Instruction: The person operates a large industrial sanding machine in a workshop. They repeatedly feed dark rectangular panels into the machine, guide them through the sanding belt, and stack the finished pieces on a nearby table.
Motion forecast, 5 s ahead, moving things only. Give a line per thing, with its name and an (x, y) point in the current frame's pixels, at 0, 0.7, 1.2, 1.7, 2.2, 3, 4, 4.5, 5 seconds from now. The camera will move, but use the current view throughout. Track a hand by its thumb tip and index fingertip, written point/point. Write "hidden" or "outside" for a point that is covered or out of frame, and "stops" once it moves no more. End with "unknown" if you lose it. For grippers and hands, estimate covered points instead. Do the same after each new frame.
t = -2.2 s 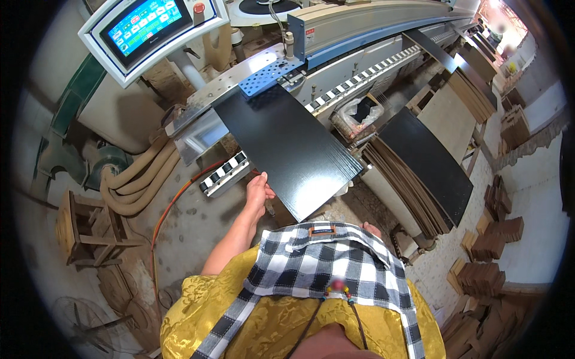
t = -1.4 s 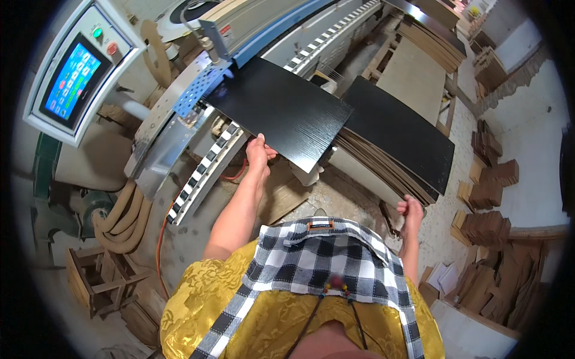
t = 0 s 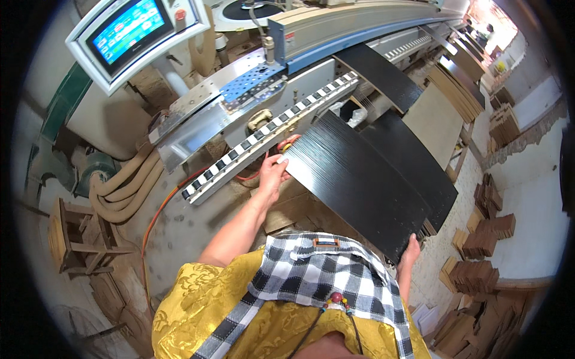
black wood-grain panel: (355, 182) (249, 163) (245, 163) (262, 152) (308, 128) (384, 84) stops
black wood-grain panel: (415, 163) (415, 163) (415, 163) (415, 163) (415, 163) (414, 169) (334, 174) (251, 161) (245, 162)
left hand: (288, 161)/(284, 158) (240, 183)/(239, 188) (236, 186)/(241, 193) (251, 173)/(255, 180) (276, 150)/(282, 157) (351, 153)/(347, 138) (270, 159)/(271, 161) (244, 176)/(246, 180) (238, 178)/(244, 189)
right hand: (414, 234)/(406, 236) (311, 210)/(306, 219) (317, 208)/(308, 216) (354, 217)/(344, 221) (400, 224)/(390, 223) (438, 222)/(442, 225) (397, 225)/(388, 227) (320, 206)/(314, 215) (320, 209)/(311, 217)

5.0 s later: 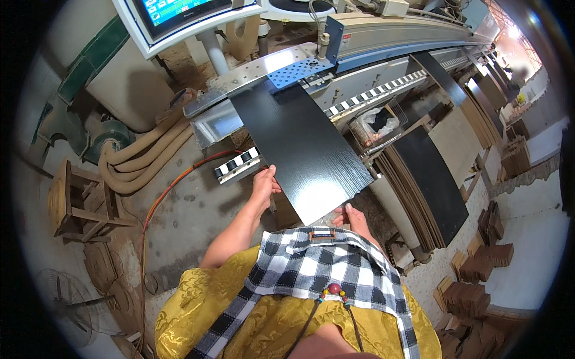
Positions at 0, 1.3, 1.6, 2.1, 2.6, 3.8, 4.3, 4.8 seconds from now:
black wood-grain panel: (301, 148) (364, 126) (394, 119) (437, 91) stops
black wood-grain panel: (433, 180) (433, 180) (433, 180) (433, 184) (419, 194) (299, 150) (305, 150) (326, 142)
left hand: (273, 165)/(277, 177) (311, 140)/(313, 150) (329, 128)/(333, 138) (381, 154)/(376, 152) (369, 165)/(365, 160) (275, 168)/(278, 175) (272, 164)/(275, 177) (283, 157)/(285, 168)
right hand: (349, 207)/(338, 214) (407, 232)/(397, 231) (433, 243)/(428, 241) (445, 238)/(447, 240) (439, 261)/(432, 264) (345, 201)/(337, 211) (359, 219)/(350, 224) (370, 245)/(363, 247)

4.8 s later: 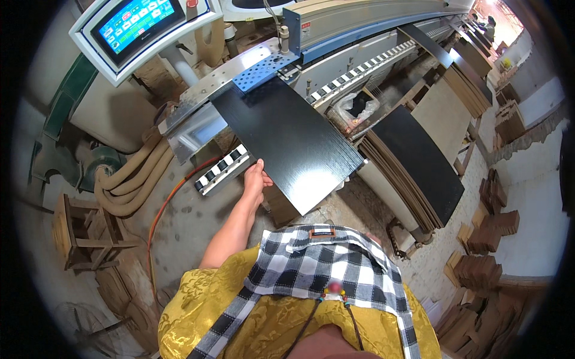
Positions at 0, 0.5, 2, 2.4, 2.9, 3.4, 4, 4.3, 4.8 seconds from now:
black wood-grain panel: (287, 142) (333, 116) (403, 58) (403, 58) (403, 58) (403, 58) (403, 58) (403, 58) hidden
black wood-grain panel: (421, 162) (421, 162) (388, 187) (327, 156) (267, 149) (266, 151) (291, 137) (313, 121) (368, 102)
left hand: (261, 158)/(265, 170) (290, 135)/(295, 144) (326, 166)/(321, 165) (273, 151)/(273, 152) (256, 167)/(258, 173) (249, 166)/(254, 178) (264, 154)/(267, 165) (278, 141)/(282, 152) (308, 115)/(314, 125)
right hand: (367, 233)/(360, 237) (393, 230)/(385, 232) (428, 247)/(419, 250) (395, 203)/(386, 206) (333, 195)/(326, 205) (346, 204)/(336, 212) (372, 227)/(364, 230) (386, 228)/(377, 230) (433, 234)/(429, 233)

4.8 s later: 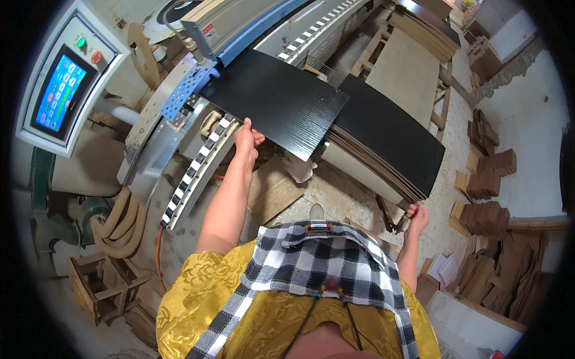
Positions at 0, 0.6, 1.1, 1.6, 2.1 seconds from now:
black wood-grain panel: (277, 101) (321, 47) stops
black wood-grain panel: (392, 131) (386, 136) (362, 170) (276, 162) (216, 170)
left hand: (246, 118)/(255, 126) (322, 129)/(315, 113) (294, 161)/(290, 160) (220, 165)/(221, 169) (207, 193)/(209, 196)
right hand: (421, 205)/(416, 203) (428, 183)/(430, 183) (425, 221)/(415, 223) (372, 187)/(363, 189) (289, 200)/(286, 210)

